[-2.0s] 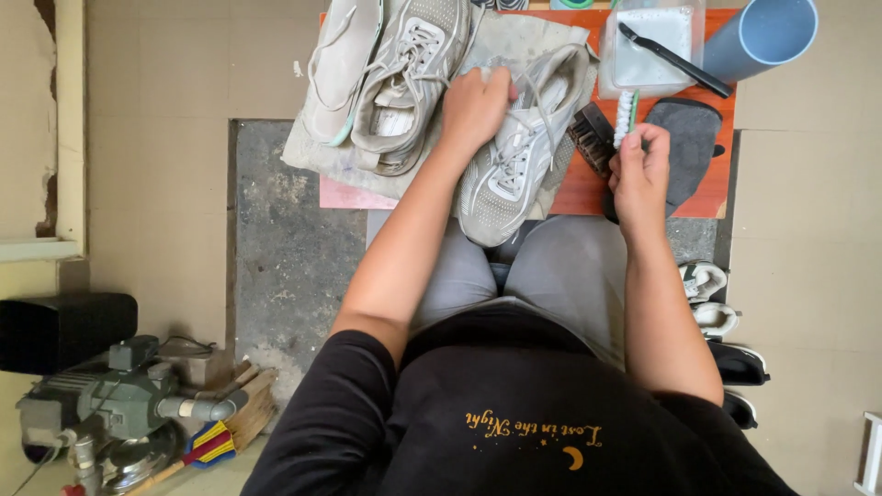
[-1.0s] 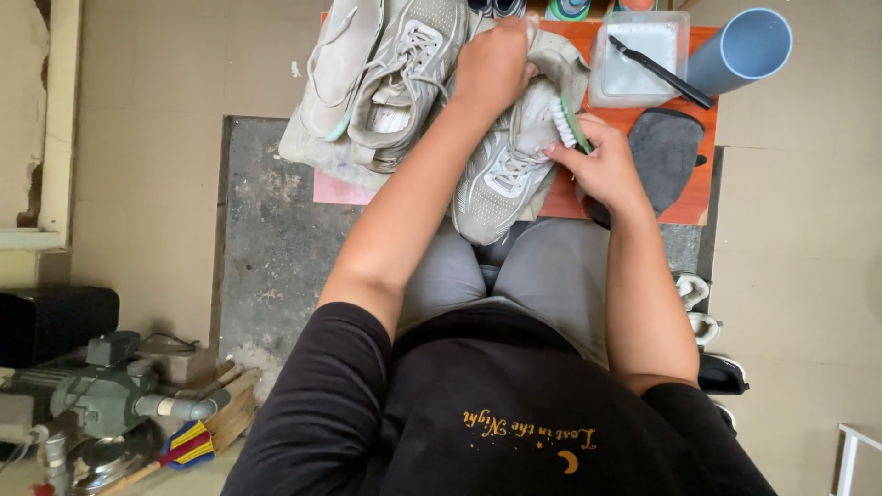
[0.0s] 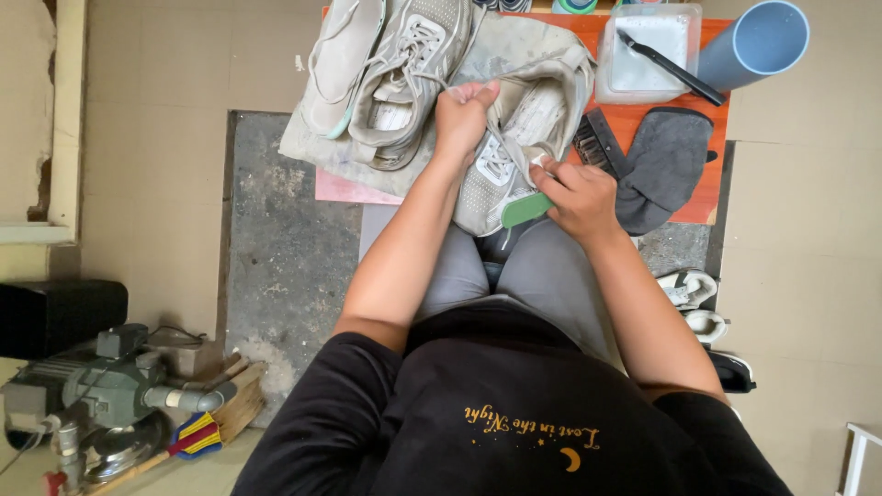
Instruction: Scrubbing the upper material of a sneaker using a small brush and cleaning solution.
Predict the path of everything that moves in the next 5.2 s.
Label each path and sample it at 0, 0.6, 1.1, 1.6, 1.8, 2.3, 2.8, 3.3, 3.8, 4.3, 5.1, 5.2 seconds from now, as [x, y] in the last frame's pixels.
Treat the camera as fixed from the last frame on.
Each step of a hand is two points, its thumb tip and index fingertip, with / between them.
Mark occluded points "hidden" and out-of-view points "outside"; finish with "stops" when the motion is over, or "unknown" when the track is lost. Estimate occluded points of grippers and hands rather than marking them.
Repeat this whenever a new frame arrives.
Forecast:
green scrub brush with white bristles: [532, 207] [632, 113] [641, 67] [649, 48] [573, 91] [550, 110] [528, 116] [550, 88] [530, 115] [556, 71] [532, 83] [533, 82]
grey and white sneaker: [515, 146] [531, 145] [530, 155] [529, 152] [526, 154] [519, 165] [518, 165] [522, 159] [522, 164] [526, 157] [518, 157] [516, 160]
left hand: [495, 83]/[493, 100] [519, 109]/[513, 100] [507, 100]/[495, 101] [518, 115]/[507, 110] [509, 99]/[509, 99] [512, 101]/[518, 106] [510, 96]/[510, 101] [510, 100]/[519, 104] [508, 100]/[505, 130] [501, 98]/[498, 102] [517, 127]/[511, 88] [510, 123]/[500, 81]
right hand: [564, 180]/[532, 171] [600, 140]/[650, 92] [656, 72]/[654, 69] [657, 58]/[647, 74] [580, 102]/[578, 80] [566, 106]/[533, 113] [513, 132]/[549, 99] [544, 98]/[590, 46] [509, 133]/[543, 79] [540, 72]/[594, 40] [537, 102]/[532, 73] [538, 102]/[537, 71]

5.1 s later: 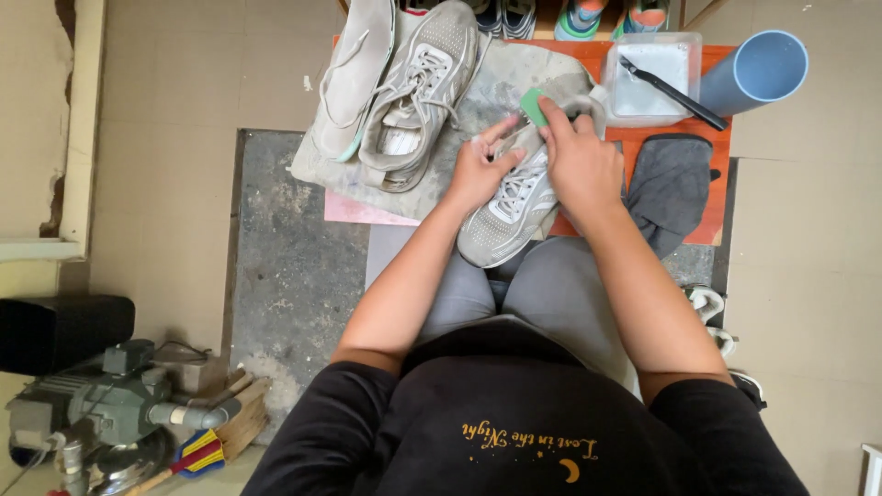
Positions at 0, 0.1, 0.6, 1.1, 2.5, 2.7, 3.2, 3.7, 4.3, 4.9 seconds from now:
green scrub brush with white bristles: [539, 110] [540, 110] [527, 130] [499, 146] [535, 128] [528, 134] [505, 143] [529, 129] [532, 145] [542, 135]
left hand: [524, 151]/[517, 113] [516, 146]/[506, 105] [503, 151]/[482, 105] [501, 158]/[473, 102] [502, 158]/[478, 102] [501, 156]/[477, 104] [501, 156]/[467, 99] [505, 157]/[469, 97] [502, 151]/[466, 106] [501, 143]/[460, 107]
right hand: [544, 129]/[539, 100] [545, 129]/[544, 99] [529, 148]/[533, 125] [500, 166]/[500, 140] [538, 144]/[544, 117] [532, 147]/[538, 124] [509, 160]/[512, 132] [531, 139]/[537, 119] [533, 159]/[539, 124] [533, 133]/[560, 118]

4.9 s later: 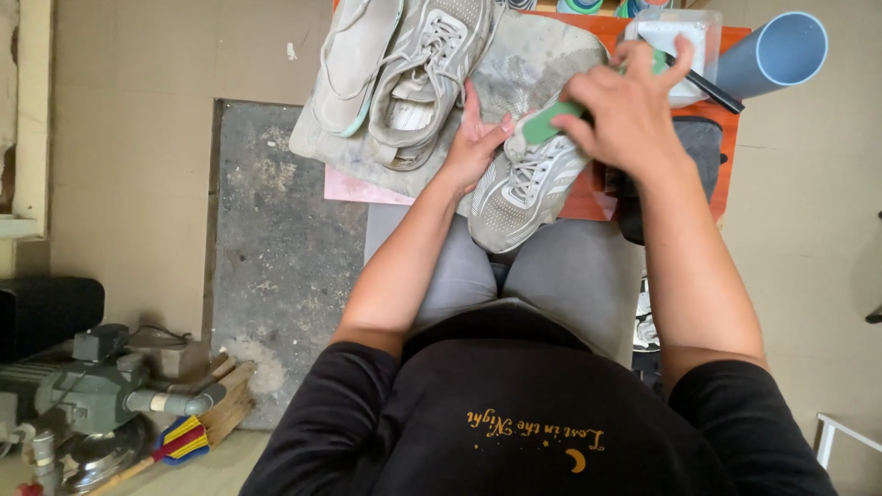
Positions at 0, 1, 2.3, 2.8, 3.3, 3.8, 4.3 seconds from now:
green scrub brush with white bristles: [558, 118] [529, 135] [525, 145] [575, 103] [554, 134] [626, 88] [549, 115]
left hand: [509, 126]/[465, 86] [510, 120]/[468, 73] [510, 124]/[469, 73] [509, 119]/[473, 70] [513, 121]/[494, 73] [552, 123]/[554, 106] [532, 130]/[540, 121]
right hand: [549, 116]/[577, 101] [509, 157]/[535, 119] [507, 154]/[541, 121] [553, 114]/[603, 76] [536, 148]/[572, 110] [627, 102]/[646, 77] [553, 137]/[561, 116]

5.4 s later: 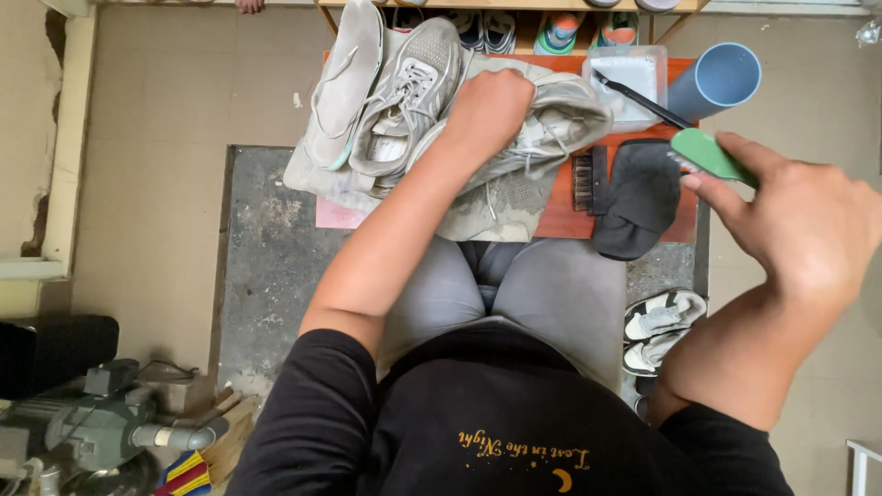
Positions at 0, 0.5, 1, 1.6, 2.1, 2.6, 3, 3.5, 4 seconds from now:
green scrub brush with white bristles: [712, 158] [613, 124] [586, 176] [568, 192] [567, 197] [600, 183] [574, 116] [564, 74] [529, 98]
grey and white sneaker: [524, 134] [514, 125] [501, 141] [503, 155] stops
left hand: [494, 104]/[502, 112] [535, 72]/[528, 84] [525, 211]/[539, 165] [546, 105]/[522, 89] [548, 43]/[549, 60] unknown
right hand: [687, 176]/[731, 140] [591, 153]/[640, 166] [555, 191]/[556, 213] [551, 206]/[547, 219] [549, 207]/[546, 219] [575, 198]/[582, 189] [527, 148]/[560, 123] [545, 106]/[562, 60] [526, 133]/[516, 102]

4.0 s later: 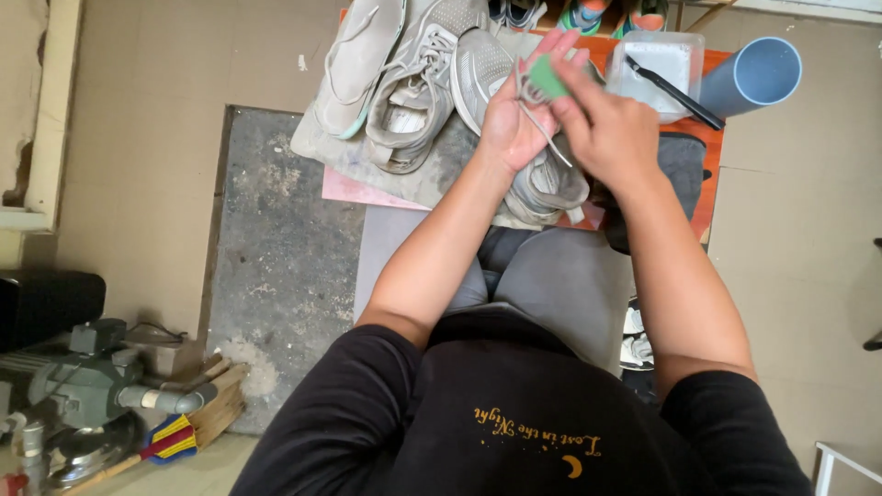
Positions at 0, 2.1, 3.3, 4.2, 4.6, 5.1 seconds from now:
green scrub brush with white bristles: [554, 81] hidden [594, 134] [574, 101] [582, 95] [642, 91]
grey and white sneaker: [521, 135] [526, 125] [535, 111] [535, 80] [542, 71] [551, 57]
left hand: [520, 55]/[556, 33] [546, 102]/[553, 50] [496, 105]/[486, 102] [506, 121]/[515, 111] [518, 105]/[520, 74] [519, 104]/[509, 60]

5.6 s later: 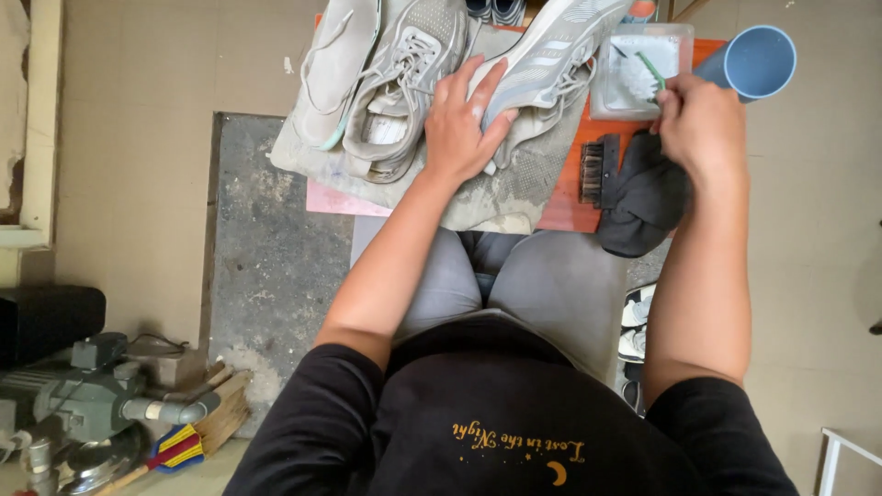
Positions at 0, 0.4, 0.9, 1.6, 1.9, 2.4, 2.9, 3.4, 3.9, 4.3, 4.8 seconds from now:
green scrub brush with white bristles: [648, 79] [658, 92] [520, 134] [526, 133] [549, 125] [534, 137] [551, 129] [525, 136] [566, 125] [519, 135] [522, 144]
left hand: [512, 108]/[504, 61] [503, 156]/[491, 53] [497, 170]/[497, 57] [483, 151]/[502, 61] [483, 150]/[503, 59] [480, 151]/[503, 61] [480, 151]/[503, 61] [472, 149]/[503, 61] [475, 149]/[504, 61] [469, 147]/[503, 60] [474, 152]/[504, 62]
right hand: [667, 91]/[664, 87] [675, 101]/[670, 82] [535, 145]/[528, 127] [543, 133]/[545, 122] [542, 128]/[548, 129] [539, 136]/[542, 126] [541, 128]/[545, 122] [529, 136]/[534, 129] [548, 122]/[556, 117] [534, 126]/[542, 124] [534, 146]/[536, 150]

